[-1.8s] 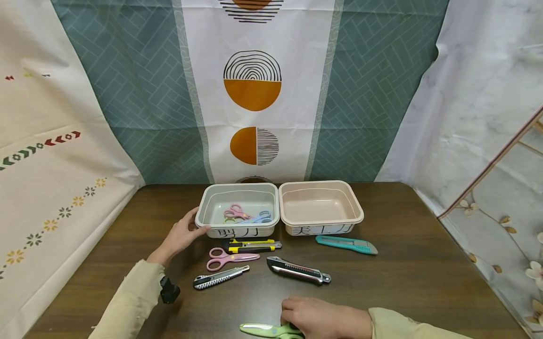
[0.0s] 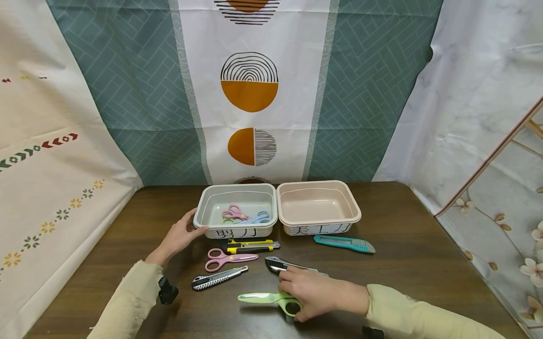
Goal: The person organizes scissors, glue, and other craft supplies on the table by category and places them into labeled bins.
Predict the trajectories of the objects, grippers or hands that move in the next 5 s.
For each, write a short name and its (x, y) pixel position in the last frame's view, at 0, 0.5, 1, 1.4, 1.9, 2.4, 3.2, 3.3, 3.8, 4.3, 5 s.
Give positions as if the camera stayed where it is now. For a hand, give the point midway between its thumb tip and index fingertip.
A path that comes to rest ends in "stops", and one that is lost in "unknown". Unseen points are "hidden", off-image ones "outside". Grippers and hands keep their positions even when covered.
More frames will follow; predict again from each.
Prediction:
green scissors: (271, 299) (268, 293) (264, 272) (261, 243) (256, 231) (252, 221) (244, 205) (243, 206) (243, 203) (247, 214) (247, 214)
right hand: (286, 307) (282, 301) (277, 279) (272, 250) (269, 235) (264, 225) (254, 212) (254, 212) (250, 206) (251, 207) (245, 232)

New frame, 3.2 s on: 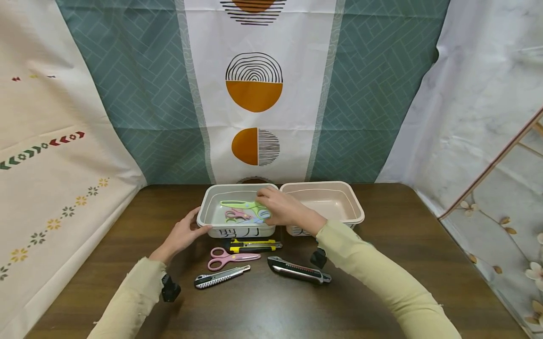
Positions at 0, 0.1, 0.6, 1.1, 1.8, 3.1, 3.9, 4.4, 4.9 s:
right hand: (257, 212) (257, 212) (253, 206) (254, 207) (248, 231) (246, 260) (247, 264) (251, 261) (254, 263)

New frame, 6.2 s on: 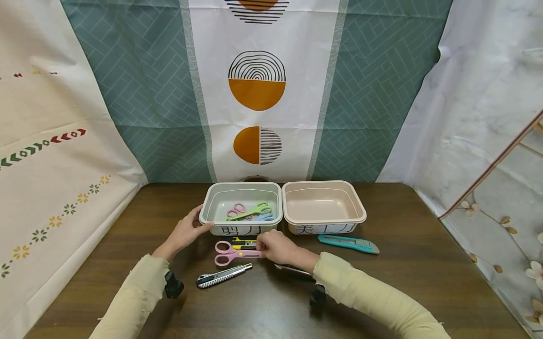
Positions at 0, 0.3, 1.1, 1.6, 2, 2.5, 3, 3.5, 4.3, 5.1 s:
pink scissors: (238, 253) (240, 249) (245, 234) (246, 225) (245, 218) (246, 213) (241, 210) (242, 207) (240, 209) (241, 218)
right hand: (257, 254) (259, 249) (266, 234) (266, 226) (264, 219) (265, 214) (259, 212) (258, 209) (256, 210) (254, 211)

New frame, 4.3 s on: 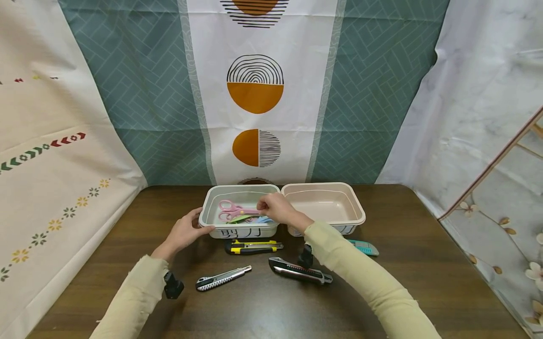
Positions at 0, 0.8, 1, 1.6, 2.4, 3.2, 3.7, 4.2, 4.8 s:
right hand: (255, 212) (253, 214) (255, 214) (261, 217) (279, 236) (297, 265) (303, 275) stops

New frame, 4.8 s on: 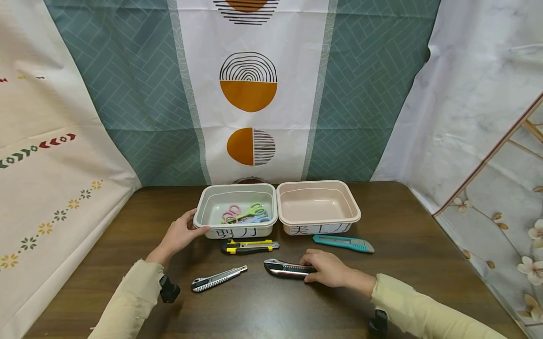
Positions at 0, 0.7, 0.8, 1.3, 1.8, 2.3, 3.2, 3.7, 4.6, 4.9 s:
large black and silver utility knife: (296, 269) (292, 264) (291, 262) (290, 250) (291, 238) (295, 225) (313, 204) (313, 208) stops
right hand: (300, 275) (296, 269) (296, 266) (294, 253) (296, 242) (300, 229) (320, 207) stops

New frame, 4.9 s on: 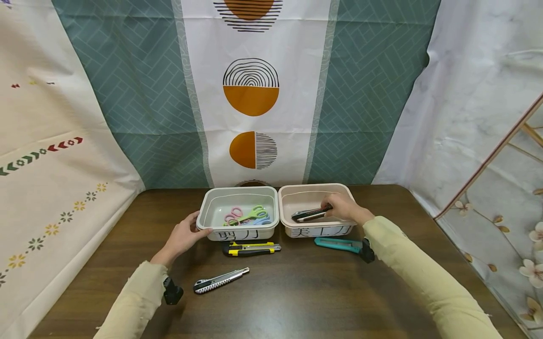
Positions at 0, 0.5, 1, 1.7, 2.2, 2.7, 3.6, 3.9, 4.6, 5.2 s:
right hand: (321, 213) (317, 203) (314, 204) (301, 216) (282, 241) (270, 255) (255, 253) (254, 250) (255, 254) (262, 257)

